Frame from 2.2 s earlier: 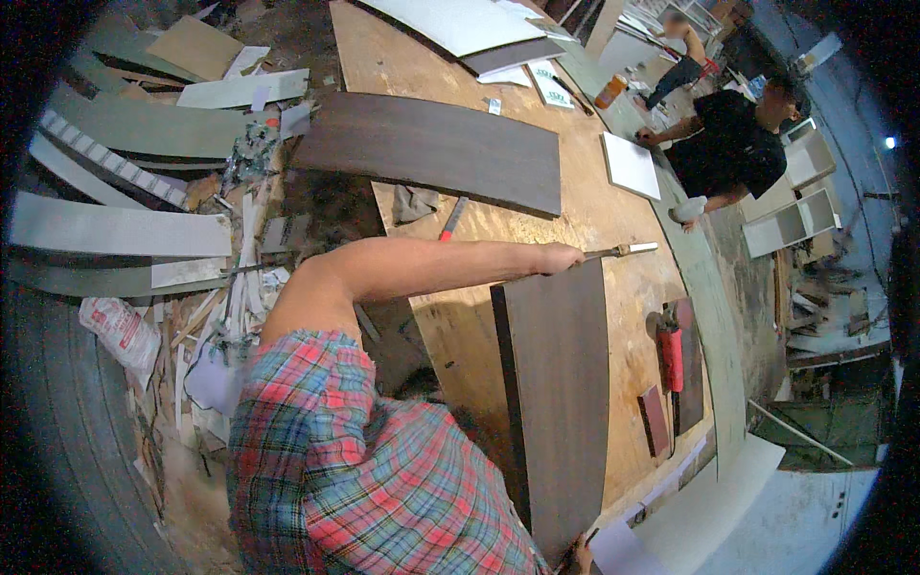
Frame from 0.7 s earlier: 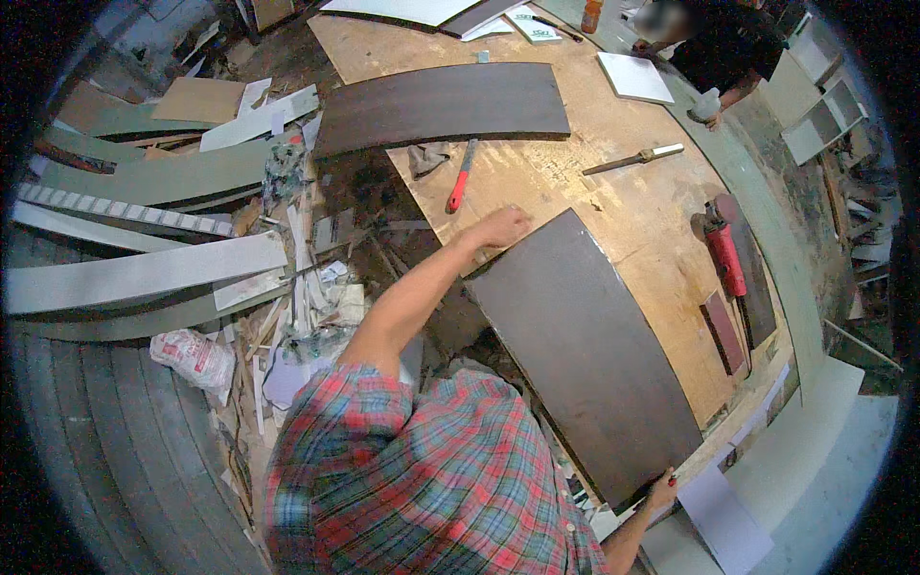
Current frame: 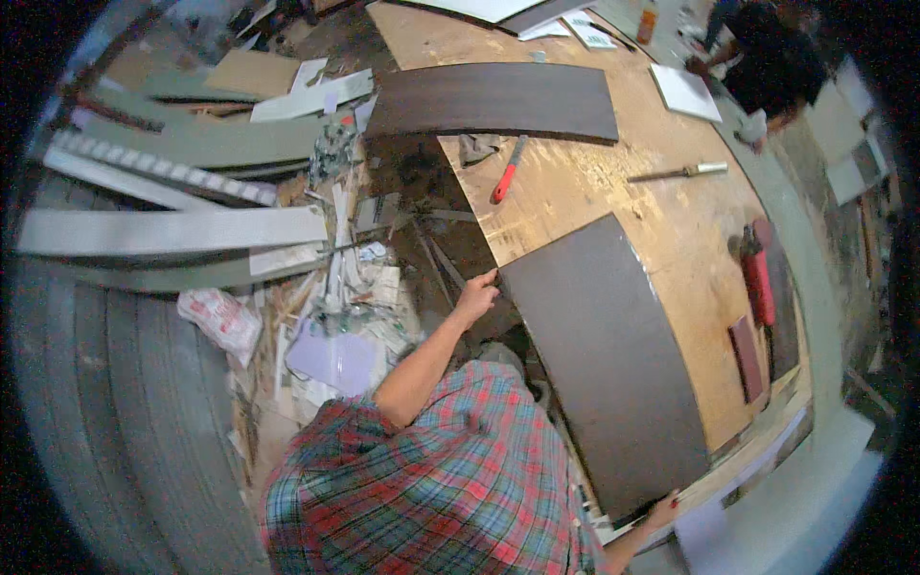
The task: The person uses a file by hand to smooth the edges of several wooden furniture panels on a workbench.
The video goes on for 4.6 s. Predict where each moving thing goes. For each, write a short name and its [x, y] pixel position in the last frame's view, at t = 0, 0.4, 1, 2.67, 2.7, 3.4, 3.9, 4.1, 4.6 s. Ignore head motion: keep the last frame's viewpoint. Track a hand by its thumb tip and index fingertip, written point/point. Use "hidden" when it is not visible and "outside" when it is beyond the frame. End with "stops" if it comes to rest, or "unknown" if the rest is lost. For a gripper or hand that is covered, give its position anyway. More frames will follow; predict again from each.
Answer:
dark brown wooden panel: [611, 359] [615, 359] [644, 374] [621, 352] stops
red-handled metal file: [509, 170] [509, 170] [509, 170] [527, 389] [526, 383] [527, 385] [578, 407] [536, 414] [605, 438]
red utility knife: [674, 502] [676, 498] [573, 278] [586, 203] stops
left hand: [491, 290]/[491, 268] [496, 289]/[497, 281] [509, 283]/[502, 285] [582, 287]/[605, 277] [590, 298]/[615, 292] [630, 322]/[647, 340] stops
right hand: [678, 484]/[669, 492] [678, 489]/[671, 497] [571, 287]/[583, 280] [480, 419]/[502, 410] [480, 416]/[502, 405] [494, 413]/[521, 402] [525, 425]/[547, 415] [498, 424]/[521, 413] [556, 447]/[578, 439]

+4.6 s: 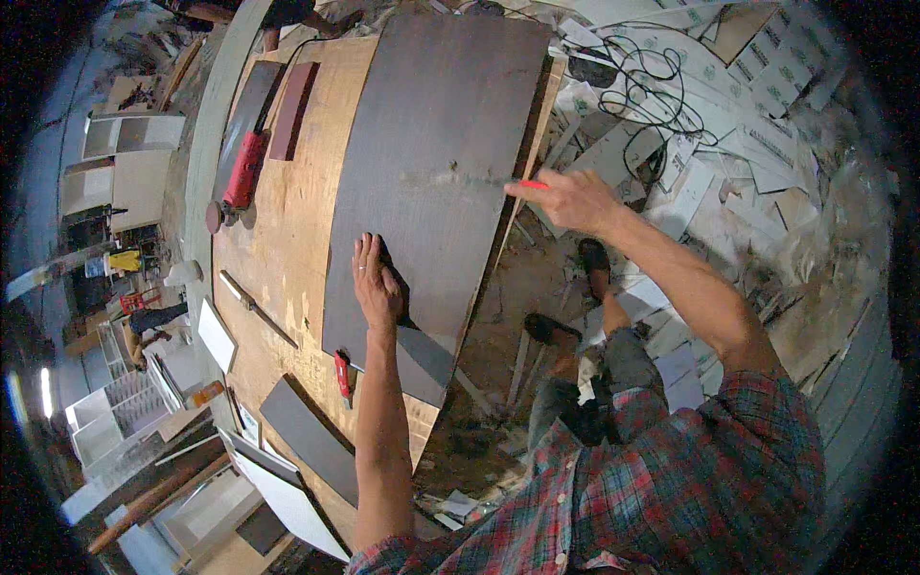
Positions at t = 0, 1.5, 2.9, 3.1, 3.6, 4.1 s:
red-handled metal file: [474, 181] [560, 192] [565, 101] [509, 32] outside [544, 281]
left hand: [382, 263]/[376, 235] [397, 179]/[383, 156] unknown
right hand: [549, 197]/[517, 187] [629, 208]/[602, 198] [635, 117]/[606, 104] [583, 53]/[552, 38] [604, 5]/outside [591, 319]/[582, 294]

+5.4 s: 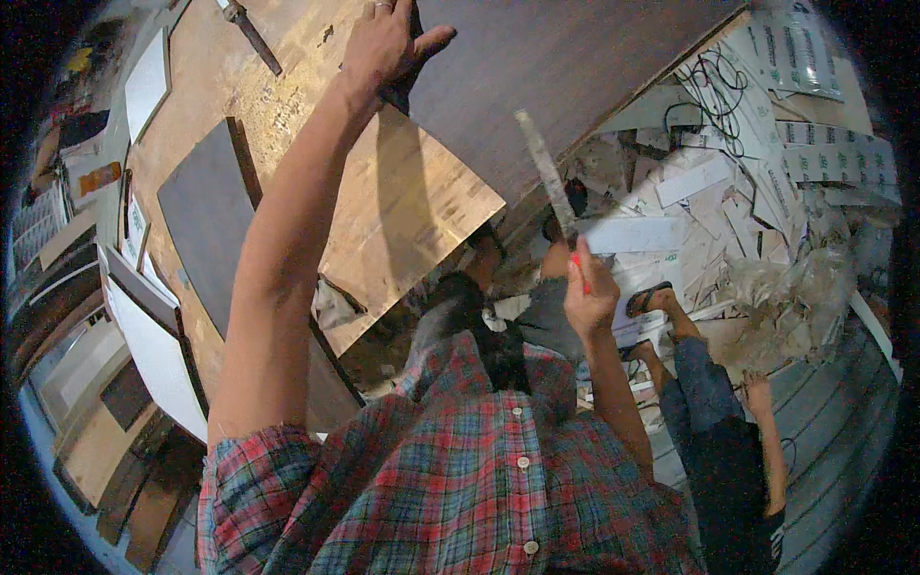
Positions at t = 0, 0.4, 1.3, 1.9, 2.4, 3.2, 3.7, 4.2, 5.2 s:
dark brown wooden panel: [553, 65] [551, 66] [547, 58] [547, 45] [560, 36] [562, 30] [555, 38] [556, 25] outside
red-handled metal file: [555, 194] [538, 196] [524, 188] [528, 206] [539, 137] [579, 132] [606, 103] [712, 11] [710, 219]
left hand: [446, 34]/outside [448, 30]/outside [453, 29]/outside [446, 31]/outside [449, 33]/outside [432, 46]/outside [422, 53]/[384, 4] [417, 48]/[380, 3] [542, 129]/[533, 126]
right hand: [569, 260]/[582, 233] [554, 256]/[560, 230] [543, 258]/[550, 230] [583, 261]/[574, 236] [604, 196]/[594, 168] [627, 186]/[623, 158] [648, 146]/[642, 116] [730, 68]/[727, 53] [699, 259]/[700, 251]

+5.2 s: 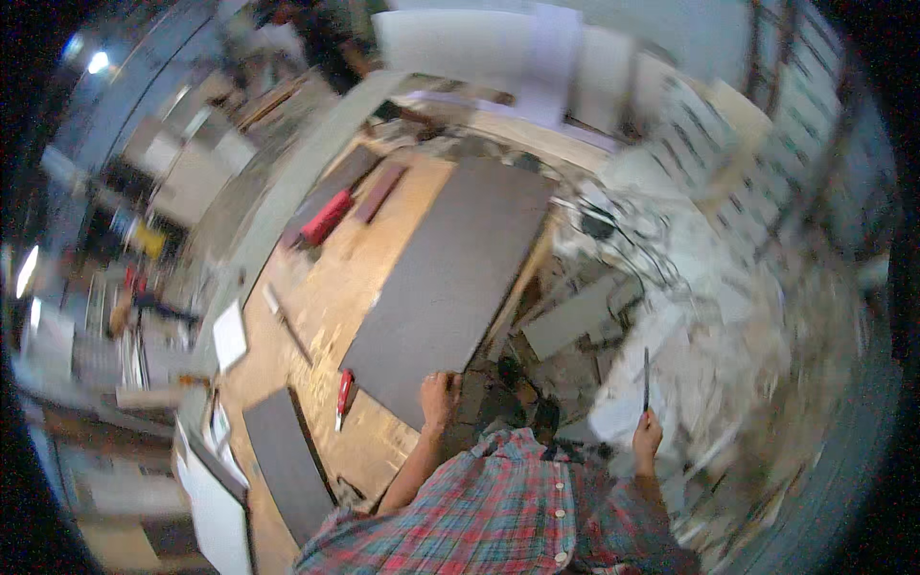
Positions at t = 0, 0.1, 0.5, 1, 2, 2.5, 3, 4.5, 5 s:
dark brown wooden panel: [448, 285] [448, 285] [448, 285] [448, 285] [471, 261] [477, 245] [467, 231] [491, 283] [491, 288]
red-handled metal file: [647, 388] [634, 366] [637, 292] [632, 221] [550, 170] [546, 153] [562, 128] [711, 290] [618, 196]
left hand: [463, 381]/[459, 380] [475, 366]/[470, 365] [505, 346]/[489, 325] [471, 337]/[448, 328] [472, 367]/[483, 392] [475, 364]/[484, 350] [462, 355]/[482, 348] [452, 243]/[444, 271] [444, 261]/[433, 283]
right hand: [645, 424]/[648, 418] [640, 391]/[639, 388] [606, 326]/[611, 333] [634, 241]/[632, 250] [554, 193]/[556, 184] [552, 178]/[552, 170] [568, 162]/[571, 159] [713, 301]/[702, 306] [640, 216]/[635, 209]

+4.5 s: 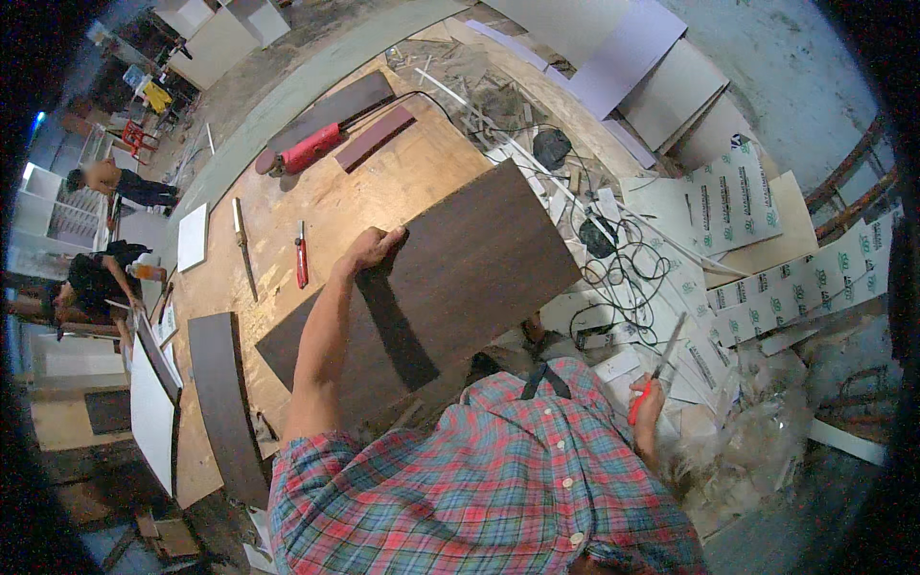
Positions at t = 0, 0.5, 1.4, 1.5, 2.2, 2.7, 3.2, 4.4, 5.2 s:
dark brown wooden panel: [424, 295] [427, 294] [437, 277] [437, 278] [455, 274] [457, 281] [458, 284] [453, 290] [450, 289]
red-handled metal file: [660, 367] [605, 236] [571, 224] [577, 241] [557, 253] [544, 244] [577, 217] [544, 193] [494, 181]
left hand: [402, 230]/[390, 253] [393, 241]/[378, 257] [398, 225]/[385, 231] [410, 228]/[395, 229] stops
right hand: [656, 379]/[644, 375] [619, 269]/[617, 257] [616, 233]/[602, 220] [622, 242]/[606, 230] [592, 218]/[572, 227] [584, 220]/[579, 217] [603, 185]/[584, 190] [570, 167]/[554, 172] [529, 160]/[518, 161]

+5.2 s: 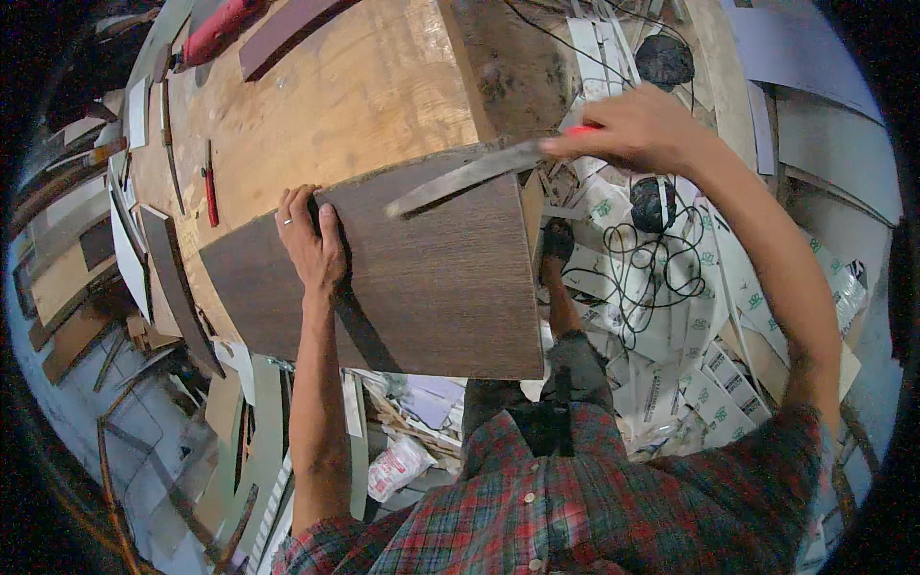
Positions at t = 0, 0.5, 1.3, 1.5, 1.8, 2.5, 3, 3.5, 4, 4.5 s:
dark brown wooden panel: [385, 270] [378, 272] [382, 295] [383, 295] [382, 302] [376, 299] [366, 277] [326, 289] [378, 288] [361, 280]
red-handled metal file: [496, 165] [472, 114] [564, 176] [502, 144] [486, 168] [505, 146] [662, 205] [581, 339] [553, 382] [573, 397]
left hand: [326, 205]/[310, 187] [323, 208]/[308, 190] [322, 221]/[308, 202] [321, 222]/[307, 203] [321, 220]/[307, 201] [317, 222]/[305, 203] [345, 210]/[327, 185] [560, 236]/[570, 177] [471, 384]/[490, 357] [519, 331]/[558, 331]
right hand: [589, 156]/[566, 145] [596, 142]/[564, 117] [652, 196]/[629, 175] [610, 163]/[584, 143] [599, 178]/[568, 161] [596, 160]/[565, 141] [664, 206]/[657, 183] [587, 319]/[581, 298] [541, 398]/[555, 384] [548, 421]/[570, 407]

